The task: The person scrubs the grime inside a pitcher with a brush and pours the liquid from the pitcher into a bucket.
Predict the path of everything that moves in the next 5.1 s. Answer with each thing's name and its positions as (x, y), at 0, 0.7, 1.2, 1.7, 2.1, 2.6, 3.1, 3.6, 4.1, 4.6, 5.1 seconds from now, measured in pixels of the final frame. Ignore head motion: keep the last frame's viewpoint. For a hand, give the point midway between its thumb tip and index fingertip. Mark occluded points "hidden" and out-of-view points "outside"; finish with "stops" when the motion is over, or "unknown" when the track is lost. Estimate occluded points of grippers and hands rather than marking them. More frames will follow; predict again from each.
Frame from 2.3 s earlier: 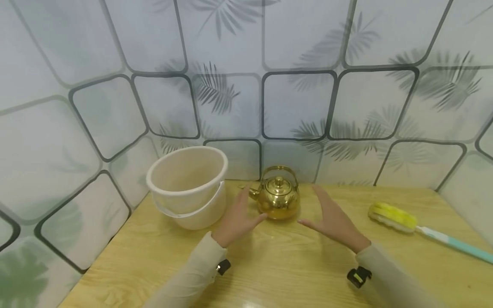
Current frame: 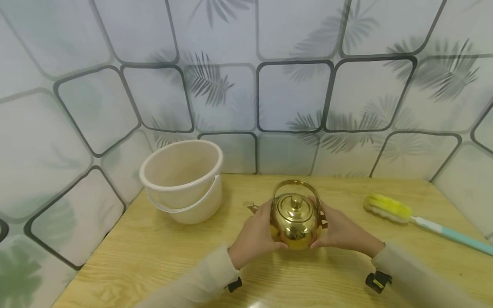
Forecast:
gold metal teapot: (296, 225) (296, 234) stops
gold teapot lid: (296, 207) (296, 217) (295, 218) (294, 218) (294, 218) (292, 218) (290, 219) (289, 219) (290, 217) (301, 207) (316, 193)
left hand: (281, 221) (281, 231) (280, 232) (266, 218) (270, 205) (272, 208) stops
right hand: (307, 219) (308, 230) (308, 229) (322, 225) (313, 210) (294, 210) (291, 212) (291, 213) (292, 211) (300, 198) (317, 187)

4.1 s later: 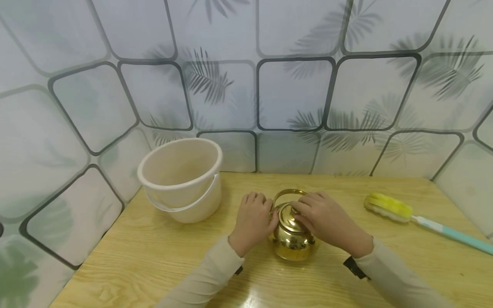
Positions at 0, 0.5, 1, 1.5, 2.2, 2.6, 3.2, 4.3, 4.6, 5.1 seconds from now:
gold teapot lid: (290, 217) (301, 207) (317, 192) (325, 190) (329, 188) (329, 188) (322, 187) (307, 184) (305, 184) (301, 185)
right hand: (292, 211) (301, 199) (317, 187) (324, 184) (328, 182) (329, 182) (322, 181) (308, 179) (306, 179) (302, 180)

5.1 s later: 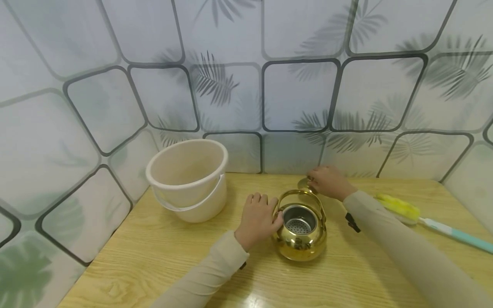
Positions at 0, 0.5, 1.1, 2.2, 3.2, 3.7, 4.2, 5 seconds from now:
gold teapot lid: (306, 186) (304, 188) (303, 191) (305, 194) stops
right hand: (307, 181) (306, 184) (305, 186) (306, 188) (309, 190) (312, 186) (321, 185) (329, 185)

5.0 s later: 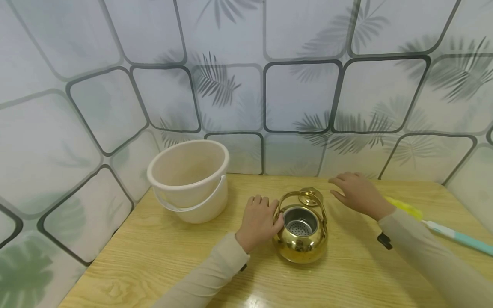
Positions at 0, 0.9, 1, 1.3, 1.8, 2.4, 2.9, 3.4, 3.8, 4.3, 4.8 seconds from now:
right hand: (330, 187) (332, 189) (333, 190) (331, 193) (325, 197) (315, 214) (307, 232) (304, 239) (301, 239) (302, 242) (304, 237)

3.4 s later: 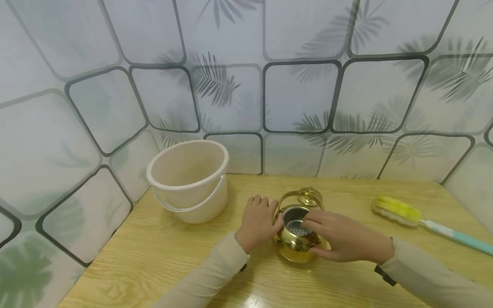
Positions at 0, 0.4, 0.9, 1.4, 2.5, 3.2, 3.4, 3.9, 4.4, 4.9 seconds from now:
metal tea strainer basket: (296, 221) (296, 221) (294, 221) (294, 220) (296, 220) (297, 216) (298, 214) (318, 189) (339, 180) (350, 176)
right hand: (304, 239) (300, 238) (302, 242) (304, 237) (306, 235) (305, 228) (307, 225) (327, 204) (346, 194) (354, 189)

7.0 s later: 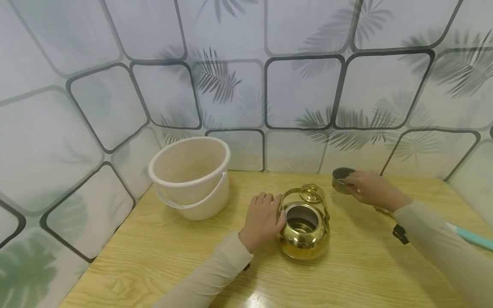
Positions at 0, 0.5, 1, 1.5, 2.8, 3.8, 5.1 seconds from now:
metal tea strainer basket: (343, 180) (340, 182) (337, 187) (337, 189) (339, 190) stops
right hand: (345, 188) (345, 192) (342, 195) (342, 198) (342, 196) (350, 192) (358, 201)

